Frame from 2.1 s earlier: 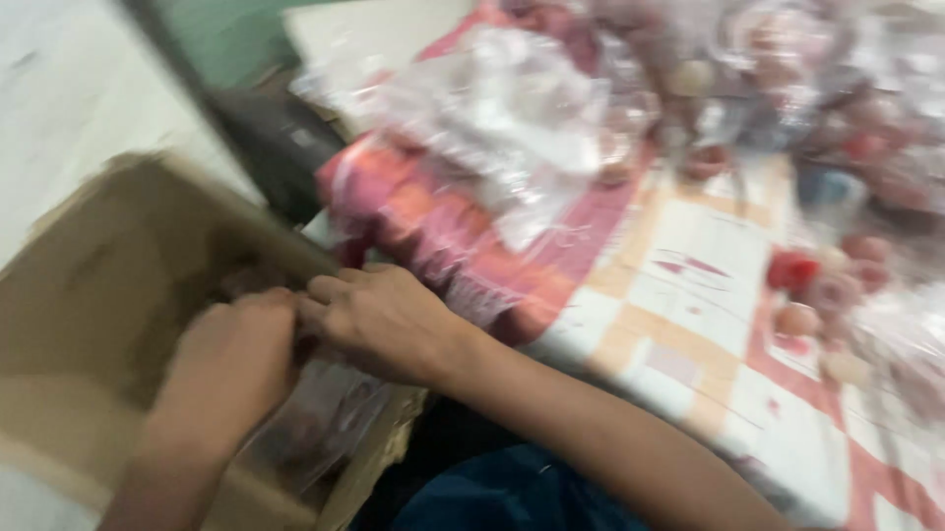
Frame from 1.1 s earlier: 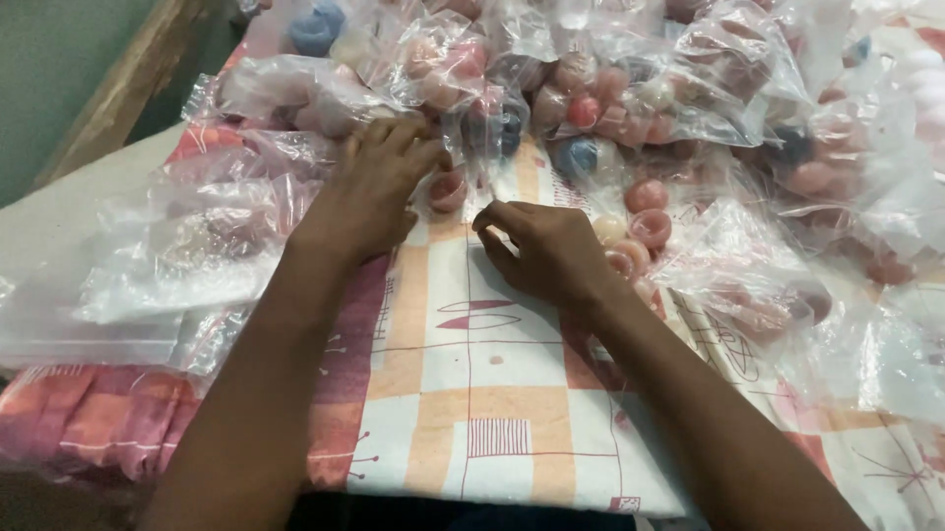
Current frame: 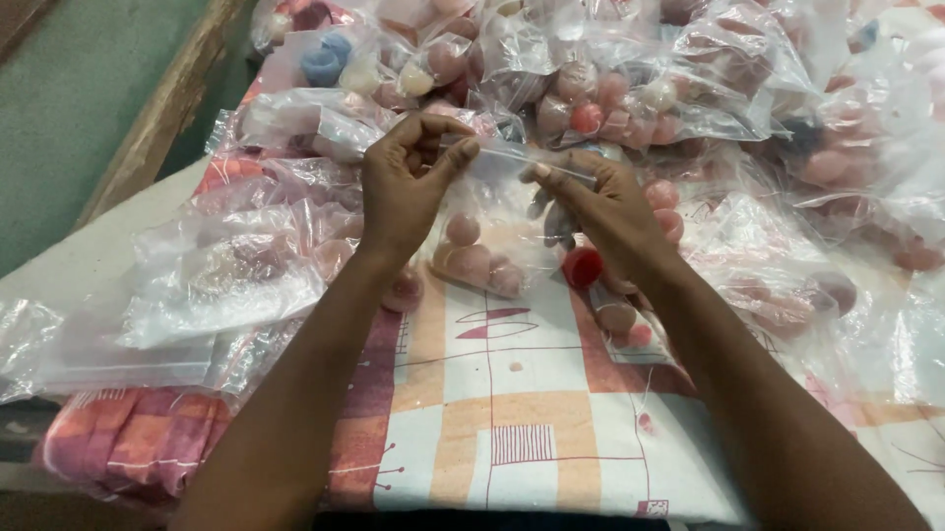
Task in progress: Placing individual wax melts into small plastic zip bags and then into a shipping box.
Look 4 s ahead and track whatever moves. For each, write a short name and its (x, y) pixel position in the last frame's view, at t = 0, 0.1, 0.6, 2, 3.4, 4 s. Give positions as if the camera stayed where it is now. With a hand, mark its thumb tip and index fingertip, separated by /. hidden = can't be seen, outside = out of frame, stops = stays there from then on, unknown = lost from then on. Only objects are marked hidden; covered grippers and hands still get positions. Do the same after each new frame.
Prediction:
clear zip bag: (499, 218) (498, 218) (515, 247) (539, 250) stops
left hand: (471, 144)/(464, 134) (479, 150)/(479, 136) (518, 193)/(538, 175) (535, 197)/(528, 155) (543, 211)/(520, 156) (538, 219)/(518, 159)
right hand: (544, 175)/(529, 184) (558, 163)/(539, 175) (555, 216)/(554, 213) (576, 180)/(561, 189) (568, 199)/(562, 212) (563, 201)/(553, 216)

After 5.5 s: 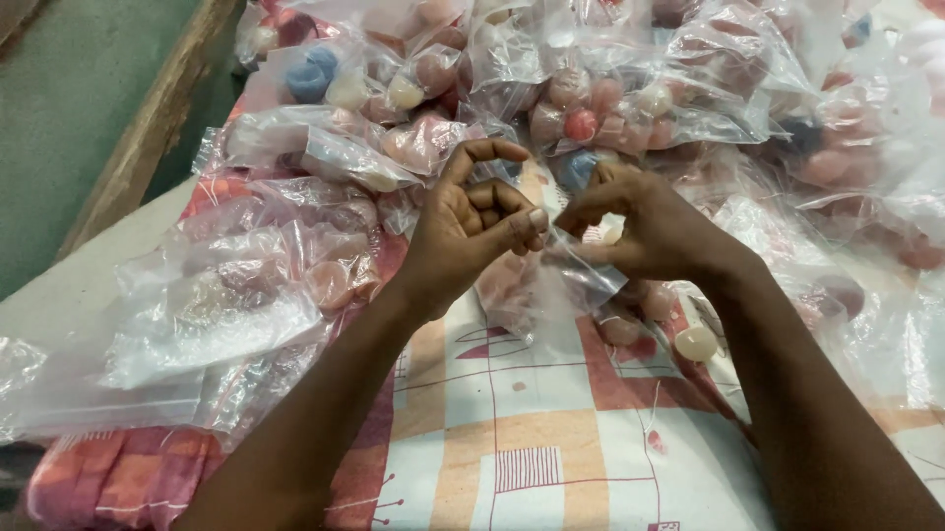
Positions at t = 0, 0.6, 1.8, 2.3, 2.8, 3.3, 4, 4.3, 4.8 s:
clear zip bag: (543, 277) (531, 283) (553, 193) (563, 217) (543, 218) (540, 216) (495, 367) (497, 325) (505, 361)
mauve wax melt: hidden hidden hidden hidden hidden hidden (678, 238) (665, 217) (526, 318)
cream wax melt: hidden hidden (498, 151) (541, 195) hidden hidden (598, 235) stops
left hand: (535, 218)/(520, 159) (531, 218)/(514, 157) (498, 182)/(486, 131) (526, 199)/(517, 181) (505, 184)/(491, 148) (451, 150)/(449, 124) (544, 310)/(565, 279) (540, 247)/(541, 236) (565, 288)/(563, 268)
right hand: (561, 249)/(561, 225) (537, 279)/(523, 257) (599, 197)/(570, 183) (639, 195)/(614, 212) (615, 228)/(596, 235) (634, 185)/(613, 193) (663, 229)/(651, 209) (670, 240)/(664, 213) (614, 215)/(593, 220)

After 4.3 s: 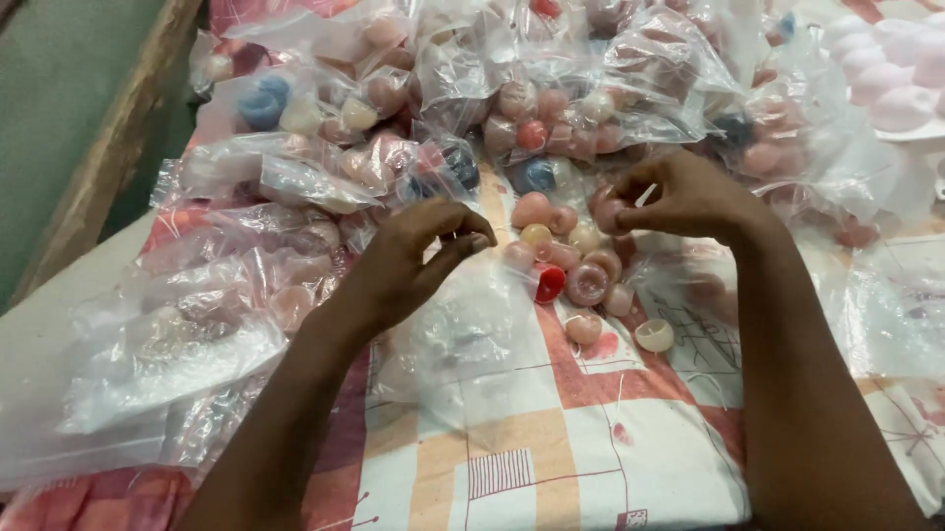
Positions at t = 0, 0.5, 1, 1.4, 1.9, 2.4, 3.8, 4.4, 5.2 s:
clear zip bag: (450, 332) (458, 367) (458, 375) (467, 357) (455, 356) (453, 353) (429, 311) (440, 307) (444, 302)
mauve wax melt: (610, 209) (475, 321) (471, 323) (466, 323) (435, 340) (427, 342) (402, 309) (410, 306) (406, 301)
pink wax melt: (532, 211) (532, 211) (546, 185) (557, 165) (425, 394) (418, 394) (395, 355) (404, 348) (401, 343)
cream wax melt: (536, 237) (536, 237) (536, 237) (536, 237) (536, 237) (528, 226) (410, 353) (431, 341) (432, 336)
small pale pink wax melt: (518, 257) (518, 257) (518, 257) (518, 257) (518, 257) (518, 257) (527, 211) (642, 125) (512, 247)
left hand: (485, 251)/(485, 240) (510, 289)/(507, 269) (497, 307)/(488, 296) (502, 287)/(510, 271) (502, 285)/(505, 266) (497, 270)/(493, 257) (438, 213)/(430, 217) stops
right hand: (616, 231)/(610, 206) (555, 213)/(538, 219) (552, 241)/(530, 210) (554, 193)/(556, 151) (590, 157)/(564, 181) (544, 241)/(529, 213) (532, 228)/(528, 203) (643, 113)/(656, 110) (539, 238)/(529, 232)

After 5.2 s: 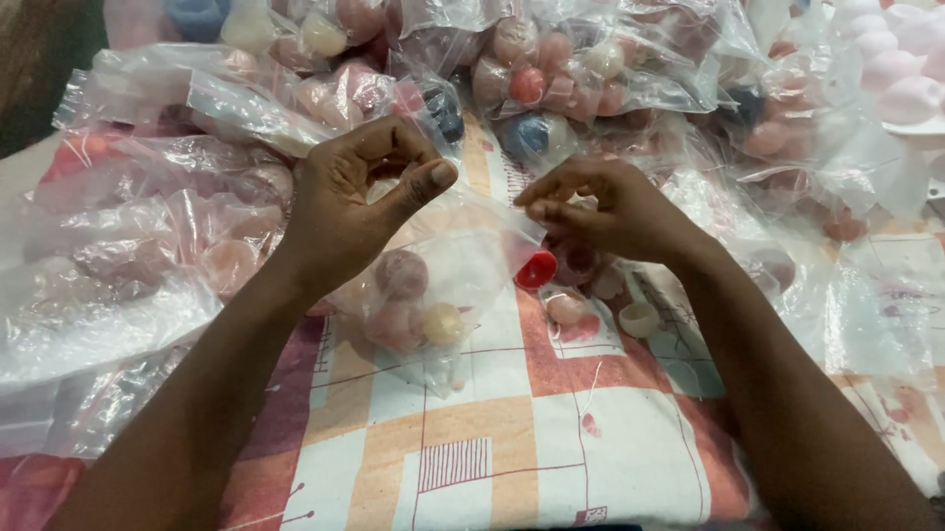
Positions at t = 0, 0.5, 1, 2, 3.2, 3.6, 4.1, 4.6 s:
clear zip bag: (443, 280) (445, 279) (452, 247) (471, 223) (472, 224) stops
mauve wax melt: (400, 274) (398, 277) (409, 259) (427, 250) stops
pink wax melt: (394, 324) (389, 328) (412, 311) (454, 288) stops
cream wax melt: (442, 324) (430, 332) (453, 311) (491, 279) (491, 281) (492, 284) stops
small pale pink wax melt: (521, 225) (408, 311) (432, 286) hidden hidden hidden hidden hidden
left hand: (448, 176)/(432, 187) (457, 181)/(438, 189) (425, 153)/(425, 158) (415, 164)/(413, 148) (416, 163)/(412, 148) (418, 165)/(415, 146) (425, 157)/(419, 151) (426, 149)/(420, 142)
right hand: (542, 219)/(531, 210) (581, 154)/(531, 168) (546, 212)/(536, 206) (546, 175)/(542, 152) (547, 176)/(543, 154) (547, 178)/(545, 153) (548, 173)/(549, 149) (549, 174)/(540, 166)

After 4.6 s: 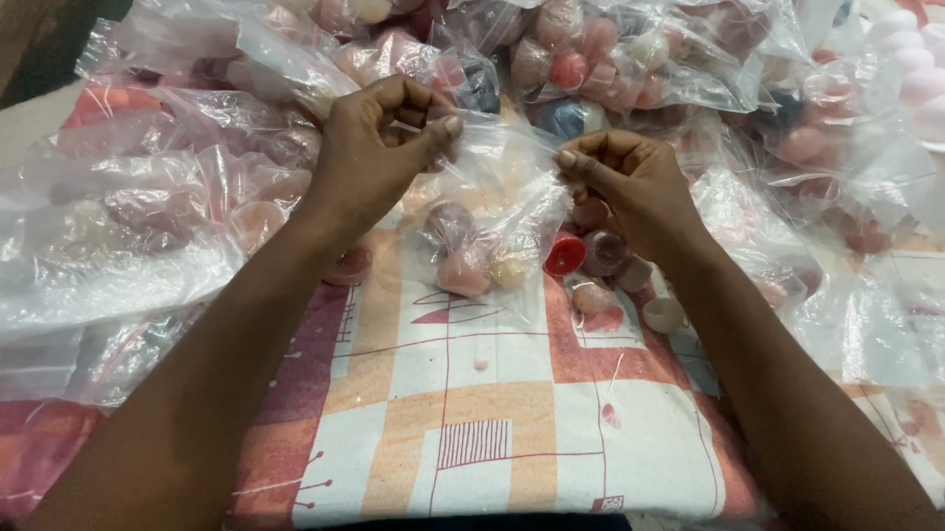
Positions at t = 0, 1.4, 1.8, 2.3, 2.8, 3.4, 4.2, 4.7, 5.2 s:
clear zip bag: (495, 209) (506, 155) (566, 128) (574, 125) (556, 169) (545, 174) (477, 199) (472, 194) (477, 187)
mauve wax melt: (447, 226) (454, 184) (501, 169) (513, 113) (514, 140) (536, 215) (477, 247) (472, 233) (477, 229)
pink wax melt: (464, 271) (475, 225) (530, 204) (519, 180) (492, 193) (496, 202) (418, 251) stops
cream wax melt: (509, 268) (522, 237) (574, 225) (532, 224) (488, 243) (485, 245) (445, 288) (451, 280) (455, 274)
left hand: (453, 122)/(447, 115) (489, 115)/(476, 89) (515, 248)/(512, 161) (511, 164)/(520, 116) (487, 142)/(504, 129) (490, 151)/(484, 114) (471, 121)/(468, 110) (455, 100)/(448, 99) (446, 83)/(443, 96)
right hand: (572, 160)/(562, 151) (588, 128)/(576, 135) (662, 85)/(619, 65) (697, 71)/(635, 66) (630, 127)/(613, 130) (621, 123)/(609, 130) (542, 183)/(526, 195) (566, 189)/(561, 193) (574, 181)/(577, 187)

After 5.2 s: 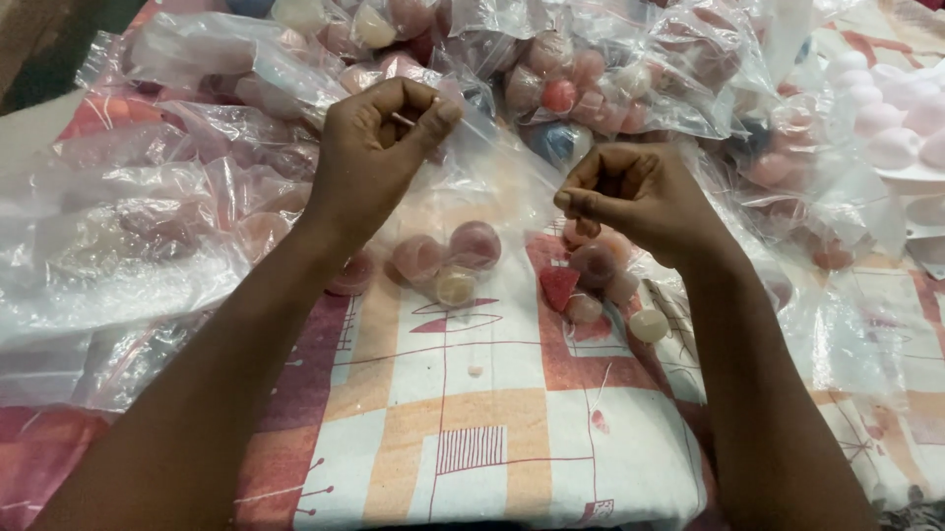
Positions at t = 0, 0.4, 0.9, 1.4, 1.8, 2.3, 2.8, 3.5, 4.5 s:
clear zip bag: (475, 207) (473, 208) (476, 205) (480, 199) (489, 195) (503, 198) (502, 203) (498, 203) (486, 197)
mauve wax melt: (475, 245) (475, 245) (479, 247) (483, 239) (500, 233) (504, 238) (505, 242) (498, 244) (495, 243)
pink wax melt: (418, 258) (419, 257) (427, 253) (431, 250) (447, 243) (452, 243) (453, 247) (446, 251) (445, 250)
cream wax melt: (455, 286) (453, 286) (454, 283) (463, 279) (482, 268) stops
left hand: (451, 113)/(447, 124) (470, 132)/(459, 138) (482, 145)/(468, 140) (471, 129)/(466, 124) (473, 130)/(466, 129) (478, 138)/(470, 139) (480, 136)/(487, 137) (473, 124)/(480, 126) (463, 114)/(461, 85)
right hand: (564, 202)/(566, 207) (551, 191)/(556, 190) (541, 186)/(541, 189) (554, 185)/(549, 191) (572, 166)/(569, 181) (560, 179)/(560, 177) (552, 176)/(556, 186) (553, 177)/(552, 187) (559, 162)/(554, 184)

